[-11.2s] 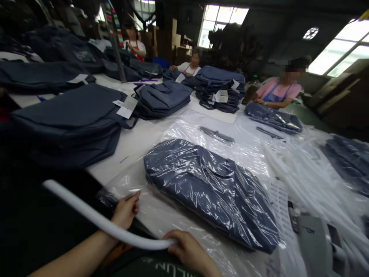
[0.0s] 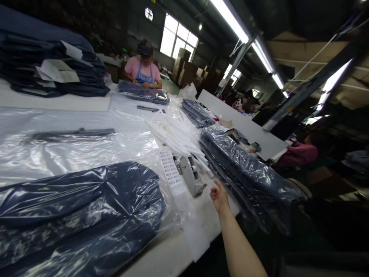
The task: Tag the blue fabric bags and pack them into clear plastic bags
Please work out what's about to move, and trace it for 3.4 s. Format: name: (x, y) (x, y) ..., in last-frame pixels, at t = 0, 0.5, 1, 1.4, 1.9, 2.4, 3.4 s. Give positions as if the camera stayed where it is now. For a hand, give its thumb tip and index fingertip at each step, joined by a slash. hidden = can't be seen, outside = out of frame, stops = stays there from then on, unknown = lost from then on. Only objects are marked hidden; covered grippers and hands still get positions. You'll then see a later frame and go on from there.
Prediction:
blue fabric bag: hidden hidden (70, 231) (75, 228) (58, 242) (47, 245) (53, 241)
clear plastic bag: hidden hidden (53, 251) (59, 248) (46, 259) (33, 262) (40, 258)
piece of clear tape: (211, 185) (167, 182) outside hidden hidden hidden hidden
right hand: (207, 181)/(208, 182) (163, 187)/(170, 194) outside unknown

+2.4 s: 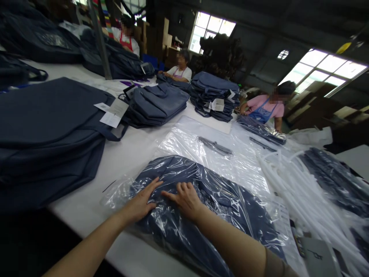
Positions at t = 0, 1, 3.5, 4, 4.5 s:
blue fabric bag: (205, 212) (205, 211) (193, 229) (184, 225) (212, 219)
clear plastic bag: (199, 215) (200, 214) (213, 258) (222, 251) (311, 269)
sheet of barcode stickers: (283, 227) (283, 227) (283, 227) (283, 227) (291, 244)
left hand: (153, 204)/(163, 182) (154, 204)/(159, 177) (129, 172)/(126, 162) unknown
right hand: (174, 200)/(162, 191) (170, 197)/(169, 185) outside/(175, 254) outside/(255, 271) outside

